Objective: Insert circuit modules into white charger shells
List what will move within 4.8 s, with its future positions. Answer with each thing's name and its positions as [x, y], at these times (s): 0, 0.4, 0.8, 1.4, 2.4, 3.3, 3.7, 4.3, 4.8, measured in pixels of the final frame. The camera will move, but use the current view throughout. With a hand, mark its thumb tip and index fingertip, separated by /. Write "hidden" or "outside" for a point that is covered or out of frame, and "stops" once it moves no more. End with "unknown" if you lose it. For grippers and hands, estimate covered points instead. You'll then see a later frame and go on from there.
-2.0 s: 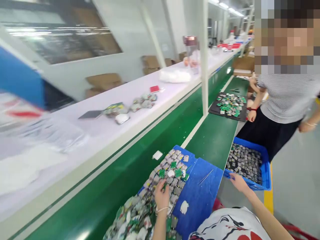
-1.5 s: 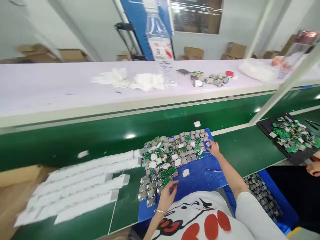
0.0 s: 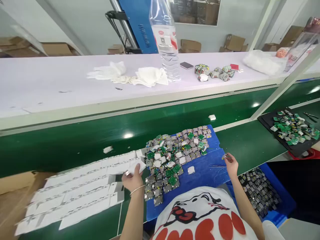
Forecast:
white charger shell: [138, 166] [210, 166] [212, 171] [212, 170] [220, 177] [214, 171] [201, 143] hidden hidden
white charger shell: [132, 167] [200, 162] [202, 167] [201, 167] [209, 170] [205, 167] [182, 158] [170, 163] [160, 176]
grey circuit module: [229, 158] [225, 173] [224, 177] [218, 174] [228, 181] [217, 170] hidden hidden hidden
left hand: [141, 161]/[142, 160] [196, 155]/[204, 153] [199, 160]/[209, 158] [198, 161]/[205, 157] [207, 162]/[215, 163] [203, 161]/[210, 162] [179, 156]/[182, 155] [169, 160]/[166, 165] [159, 174]/[157, 175]
right hand: [224, 156]/[227, 153] [226, 180]/[236, 170] [228, 186]/[235, 175] [222, 183]/[228, 169] [222, 176]/[215, 159] [213, 171]/[207, 160] [202, 146]/[201, 140] [172, 124]/[174, 122] [167, 118]/[169, 120]

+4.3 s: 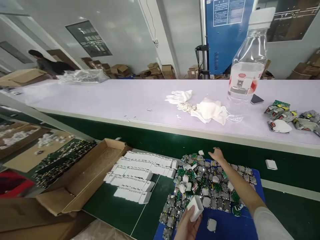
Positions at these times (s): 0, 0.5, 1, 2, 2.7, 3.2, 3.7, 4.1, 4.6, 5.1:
white charger shell: [195, 207] hidden hidden hidden hidden hidden hidden hidden [318, 213] hidden
circuit module with white pad: hidden [214, 150] outside outside outside outside outside outside hidden hidden
left hand: [195, 206]/[191, 204] [180, 219]/[178, 213] [201, 231]/[205, 210] outside/[197, 239] outside outside outside outside outside [162, 226]/[156, 227]
right hand: [212, 151]/[214, 148] [210, 145]/[210, 145] outside/[216, 223] outside outside outside outside outside [271, 171]/[271, 168] [213, 235]/[210, 223]

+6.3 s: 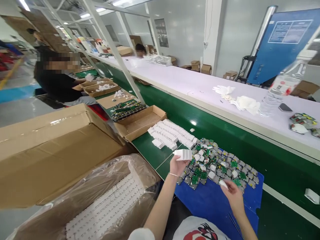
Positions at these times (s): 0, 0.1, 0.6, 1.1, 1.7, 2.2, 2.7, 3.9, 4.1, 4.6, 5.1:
stack of three white charger shells: [183, 155] [199, 161] [240, 196] [246, 206] [248, 204] [229, 199] [231, 202] [237, 204] [233, 201] [233, 201] [237, 205]
circuit module with white pad: [223, 184] [233, 181] [274, 215] [280, 224] [270, 215] [245, 206] [246, 210] [253, 213] [249, 210] [249, 209] [253, 213]
circuit module with white pad: hidden hidden hidden hidden hidden hidden hidden [244, 214] [244, 212] [243, 206] [255, 203]
left hand: [182, 155]/[184, 151] [194, 162]/[200, 157] [231, 195]/[244, 185] [238, 208]/[249, 191] [235, 198]/[246, 193] [220, 196]/[230, 190] [222, 199]/[231, 193] [230, 200]/[236, 195] [226, 198]/[232, 193] [227, 198]/[232, 192] [231, 201]/[237, 196]
right hand: [221, 187]/[222, 182] [230, 184]/[231, 175] [267, 214]/[263, 198] [270, 225]/[279, 213] [260, 205]/[247, 189] [248, 189]/[248, 183] [235, 190]/[240, 183] [247, 206]/[250, 200] [236, 208]/[241, 203] [243, 210]/[249, 203] [255, 210]/[260, 197]

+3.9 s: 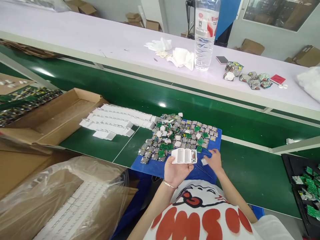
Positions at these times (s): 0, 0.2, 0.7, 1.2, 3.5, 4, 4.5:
stack of three white charger shells: [184, 156] [181, 155] [181, 155] [185, 156] outside [161, 200] [189, 167]
circuit module with white pad: [193, 156] [190, 156] [190, 155] [194, 157] hidden [175, 199] [200, 167]
circuit module with white pad: [205, 161] [205, 160] [205, 157] [208, 150] hidden [162, 199] [192, 167]
circuit module with white pad: hidden hidden hidden hidden hidden [204, 146] [225, 125]
left hand: [176, 156]/[184, 150] [173, 155]/[180, 150] [174, 155]/[180, 149] [178, 156]/[185, 150] outside [148, 199]/[166, 188] [182, 167]/[191, 159]
right hand: [206, 155]/[209, 150] [200, 160]/[204, 155] [204, 160]/[209, 153] [207, 155]/[212, 145] [134, 233]/[133, 215] [158, 204]/[156, 183] [220, 126]/[220, 126]

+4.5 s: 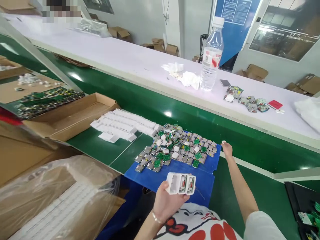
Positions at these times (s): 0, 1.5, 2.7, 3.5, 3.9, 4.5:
stack of three white charger shells: [181, 184] [184, 184] [126, 210] [111, 209] [124, 204] [136, 198]
circuit module with white pad: [223, 143] [184, 198] [100, 233] [75, 234] [105, 218] [119, 212]
left hand: [173, 182]/[183, 175] [178, 186]/[191, 173] [119, 215]/[137, 198] [102, 216]/[126, 197] [118, 211]/[135, 191] [131, 202]/[145, 192]
right hand: [219, 142]/[219, 143] [194, 198]/[192, 190] [135, 213]/[126, 200] [121, 216]/[105, 207] [138, 207]/[123, 194] [145, 206]/[132, 195]

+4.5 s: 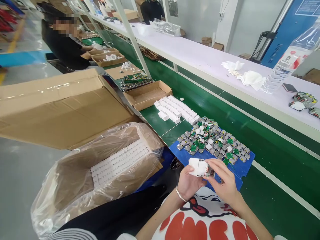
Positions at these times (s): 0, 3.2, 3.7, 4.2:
stack of three white charger shells: [198, 167] hidden hidden [203, 192]
circuit module with white pad: [207, 170] hidden hidden [197, 184]
right hand: [208, 175]/[207, 163] [207, 174]/[207, 178] [207, 172]/[207, 177] [208, 169]/[208, 174]

